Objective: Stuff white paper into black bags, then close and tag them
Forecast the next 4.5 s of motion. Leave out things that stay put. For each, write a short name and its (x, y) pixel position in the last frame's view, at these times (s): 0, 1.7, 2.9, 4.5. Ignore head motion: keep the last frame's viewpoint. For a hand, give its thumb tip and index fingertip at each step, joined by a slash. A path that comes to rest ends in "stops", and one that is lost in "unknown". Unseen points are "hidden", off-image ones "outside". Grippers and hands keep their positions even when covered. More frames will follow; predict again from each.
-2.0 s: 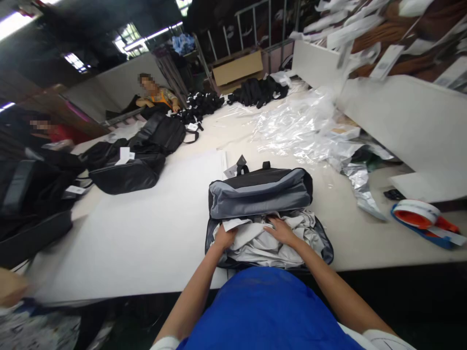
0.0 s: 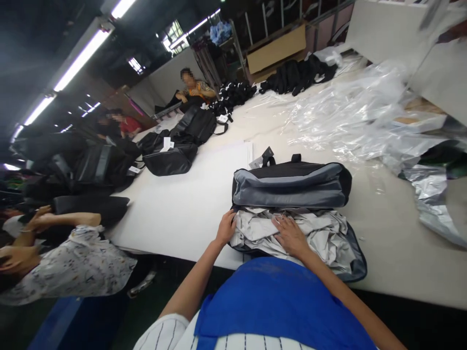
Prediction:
black bag with grey lining: (293, 209) (289, 220) (393, 297) (336, 220)
crumpled white stuffing paper: (290, 236) (286, 250) hidden hidden
left hand: (237, 221)/(239, 214) (237, 191)/(234, 190) (274, 284)/(282, 244) (285, 239)/(292, 235)
right hand: (278, 233)/(273, 219) (344, 181)/(346, 184) (364, 269)/(374, 256) unknown

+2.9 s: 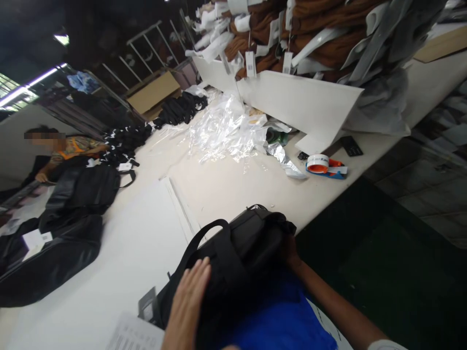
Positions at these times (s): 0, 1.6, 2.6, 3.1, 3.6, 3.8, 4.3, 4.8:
black bag with grey lining: (230, 267) (210, 239) (219, 250) (230, 244) (234, 245) (243, 237) (217, 221) (218, 218)
left hand: (211, 317)/(200, 270) (201, 263)/(207, 253) unknown

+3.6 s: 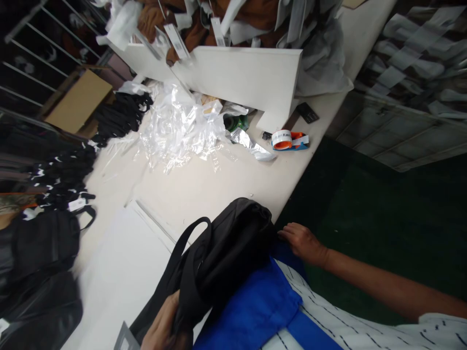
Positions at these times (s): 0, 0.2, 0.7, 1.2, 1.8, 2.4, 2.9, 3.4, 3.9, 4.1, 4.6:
black bag with grey lining: (215, 262) (223, 249) (190, 243) (195, 233) (203, 233) (209, 216) (195, 231) (189, 254) (176, 269) (176, 266) (174, 264)
left hand: (182, 304)/(188, 287) (183, 285)/(186, 272) (135, 264)/(136, 256) (171, 222)/(169, 223) (180, 219)/(179, 220) outside/(154, 283) (153, 307)/(156, 289) (157, 307)/(160, 292) (153, 307)/(158, 294) (153, 305)/(158, 291) (161, 307)/(164, 296)
right hand: (284, 233)/(278, 237) (286, 239)/(281, 242) (251, 208)/(249, 204) (235, 186)/(236, 186) unknown

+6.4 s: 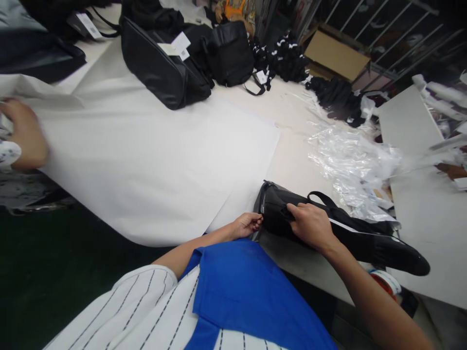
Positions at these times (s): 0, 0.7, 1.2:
black bag with grey lining: (336, 231) (323, 235) (323, 230)
right hand: (291, 219)/(290, 217) (292, 249)/(276, 243) (299, 233)/(283, 223)

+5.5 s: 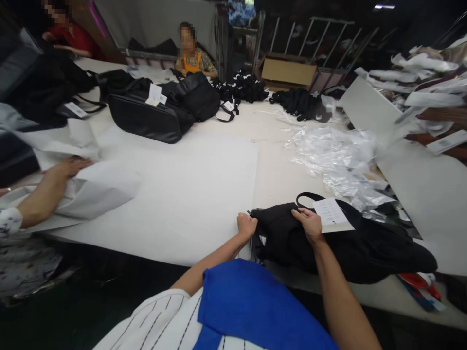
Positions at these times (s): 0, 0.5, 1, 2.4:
black bag with grey lining: (339, 241) (333, 240) (300, 224) (328, 244)
left hand: (255, 220)/(253, 223) (260, 229)/(256, 232) (264, 228)/(262, 223) (254, 263)/(252, 248)
right hand: (291, 210)/(294, 210) (283, 206)/(285, 207) (273, 207)/(274, 207) (275, 215)/(275, 214)

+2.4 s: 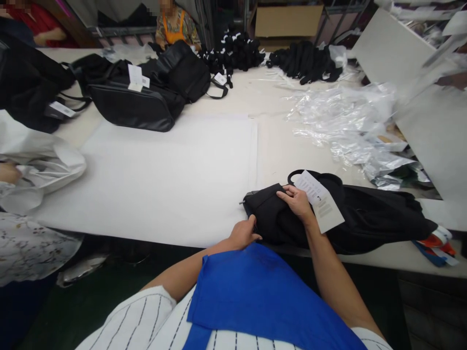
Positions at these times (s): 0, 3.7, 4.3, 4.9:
black bag with grey lining: (336, 216) outside (77, 103) (77, 103)
black bag with leather-look panel: (135, 103) (135, 103) (135, 103) (125, 106)
left hand: (260, 239)/(257, 226) outside (102, 164)/(103, 162) (124, 172)/(123, 168)
right hand: (278, 192)/(279, 191) (34, 120)/(47, 117) (169, 164)/(173, 164) (151, 108)/(148, 95)

